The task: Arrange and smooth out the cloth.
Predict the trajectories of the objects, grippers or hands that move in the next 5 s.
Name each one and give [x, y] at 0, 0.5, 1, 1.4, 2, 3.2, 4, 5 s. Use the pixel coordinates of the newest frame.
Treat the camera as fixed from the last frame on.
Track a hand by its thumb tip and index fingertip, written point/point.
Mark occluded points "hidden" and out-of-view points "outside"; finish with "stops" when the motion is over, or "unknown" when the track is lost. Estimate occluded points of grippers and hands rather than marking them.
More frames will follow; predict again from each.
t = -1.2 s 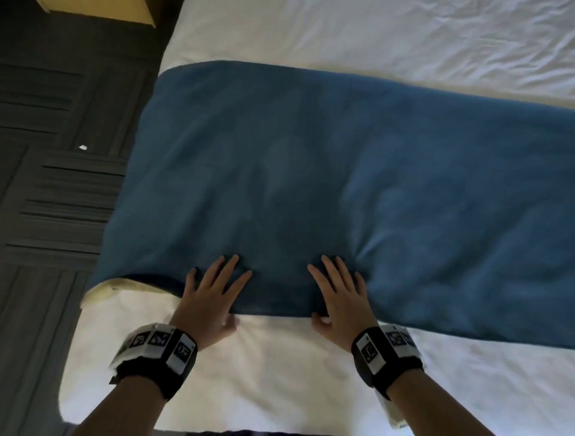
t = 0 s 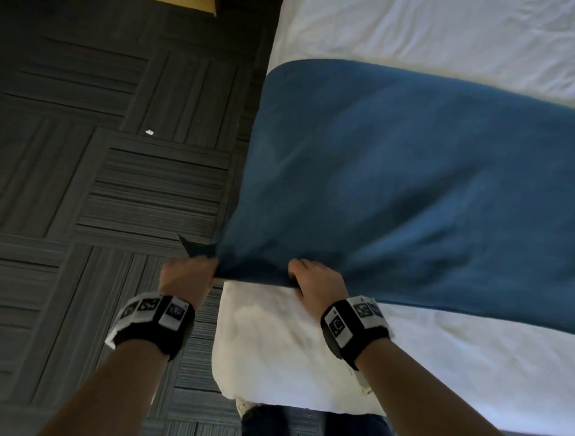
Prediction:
blue bed runner: [422, 189] [422, 187] [443, 179] [425, 181] [423, 178] [441, 109] [414, 141] [416, 158]
left hand: [213, 272]/[213, 266] [210, 297]/[215, 283] [265, 199]/[265, 194] [263, 186]/[266, 184] [262, 138]/[281, 116] [301, 56]/[294, 51] [295, 72]/[324, 66] [320, 92]/[343, 64]
right hand: [298, 279]/[292, 272] [277, 284]/[284, 279] [389, 207]/[417, 194] [300, 195]/[312, 172] [355, 219]/[392, 229] [319, 114]/[345, 118] [303, 206]/[328, 231] [293, 265]/[286, 288]

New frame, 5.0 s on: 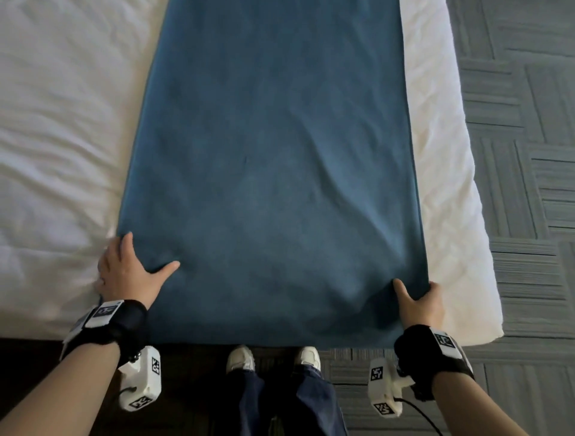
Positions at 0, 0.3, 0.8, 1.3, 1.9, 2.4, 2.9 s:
blue bed runner: [279, 157] [270, 160] [273, 167] [271, 171] [270, 124] [279, 91] [283, 94]
left hand: [176, 266]/[130, 237] [117, 248]/[111, 255] [114, 273]/[109, 286] [107, 270]/[106, 278] [175, 198]/[170, 170] [252, 124]/[249, 90] [210, 136]/[191, 110]
right hand: [396, 281]/[416, 285] [412, 261]/[410, 280] [410, 290]/[418, 310] [424, 288]/[420, 303] [339, 197]/[344, 170] [306, 121]/[304, 92] [355, 138]/[364, 118]

